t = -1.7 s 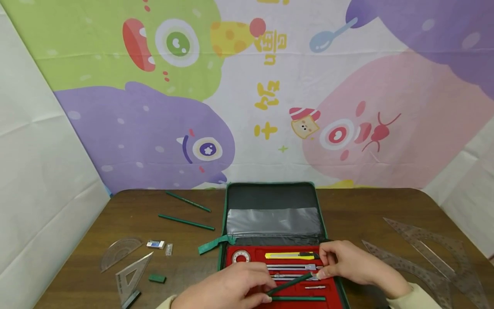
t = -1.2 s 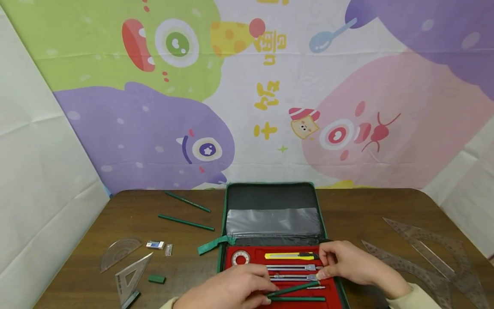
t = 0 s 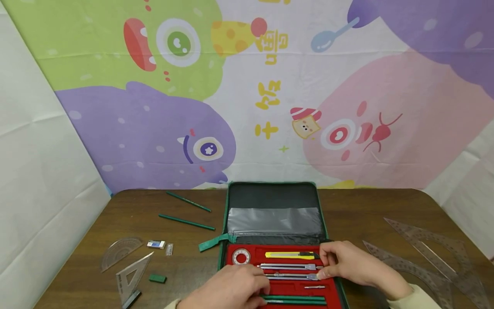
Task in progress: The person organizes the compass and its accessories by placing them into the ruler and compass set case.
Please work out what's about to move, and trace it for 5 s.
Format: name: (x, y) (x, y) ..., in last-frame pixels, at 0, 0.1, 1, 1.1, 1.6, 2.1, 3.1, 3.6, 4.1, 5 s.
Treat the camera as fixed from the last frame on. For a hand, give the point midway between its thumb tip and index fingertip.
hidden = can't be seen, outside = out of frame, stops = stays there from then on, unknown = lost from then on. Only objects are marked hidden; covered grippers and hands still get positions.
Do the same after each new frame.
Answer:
green pencil: (188, 222) (188, 222) (188, 226) (188, 230) (191, 228) (221, 231) (281, 291) (283, 297) stops
left hand: (263, 294) (260, 285) (193, 226) (192, 228) (192, 225) (224, 227) (264, 292) (262, 301) (258, 288) (190, 202)

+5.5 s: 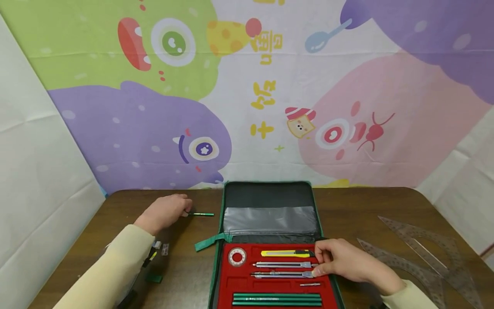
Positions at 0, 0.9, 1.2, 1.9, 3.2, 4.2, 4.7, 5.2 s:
green pencil: (190, 214) (225, 212) (270, 248) (282, 292) (278, 295) stops
white eraser with blue sleeve: (156, 245) (156, 245) (156, 245) (156, 245) (156, 245) (151, 245) (150, 247) (179, 245)
left hand: (186, 210) (222, 218) (263, 253) (275, 292) (259, 296) (165, 234) (163, 235) (192, 233)

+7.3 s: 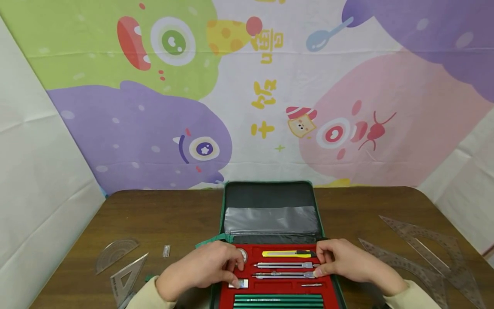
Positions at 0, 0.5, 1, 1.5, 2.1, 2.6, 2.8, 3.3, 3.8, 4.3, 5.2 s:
small metal pencil sharpener: (167, 251) (167, 251) (167, 251) (167, 250) (208, 237) (244, 245) (254, 247) (256, 252) stops
left hand: (238, 272) (211, 242) (171, 243) (170, 247) (210, 234) (244, 238) (252, 241) (258, 255) (257, 253) (257, 251) (207, 238)

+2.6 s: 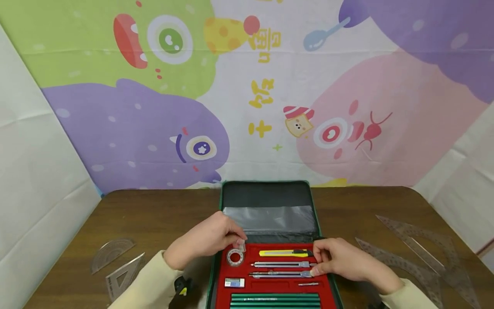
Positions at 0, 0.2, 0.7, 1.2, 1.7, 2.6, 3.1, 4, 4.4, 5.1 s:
small metal pencil sharpener: (241, 245) (251, 246) (253, 251) stops
small green rectangular case: (149, 279) (149, 279) (149, 279) (149, 279) (149, 279) (149, 279) (149, 279) (184, 269) (234, 277) (255, 284)
left hand: (241, 237) (249, 240) (255, 254) (254, 252) (254, 251) (204, 238) (148, 262) (183, 267) (230, 274) (251, 282)

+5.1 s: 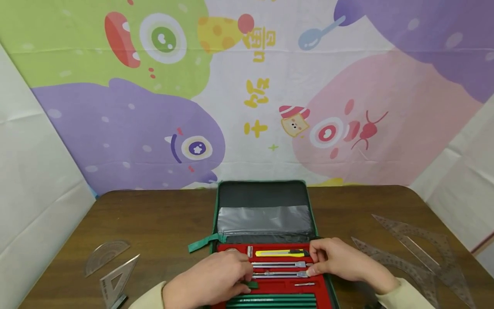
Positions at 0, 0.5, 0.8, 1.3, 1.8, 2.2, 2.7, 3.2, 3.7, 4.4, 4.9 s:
slim dark lead case: (119, 302) (119, 302) (119, 302) (119, 302) (119, 302) (119, 301) (119, 301) (118, 303) (221, 276) (278, 285) (277, 287)
left hand: (247, 283) (252, 284) (250, 281) (255, 275) (249, 273) (179, 270) (132, 289) (127, 294) (224, 272) (279, 286) (268, 292)

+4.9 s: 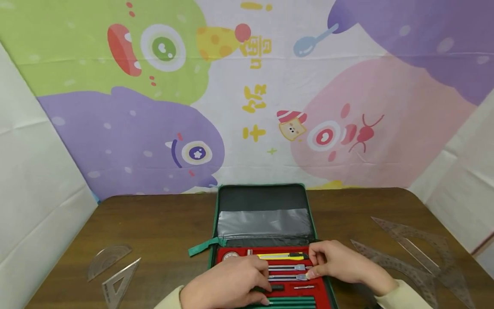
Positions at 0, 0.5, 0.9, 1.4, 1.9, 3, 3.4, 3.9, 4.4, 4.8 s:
left hand: (268, 295) (272, 297) (271, 297) (272, 298) (270, 297) (270, 292) (273, 292) (272, 286) (271, 291) (268, 284)

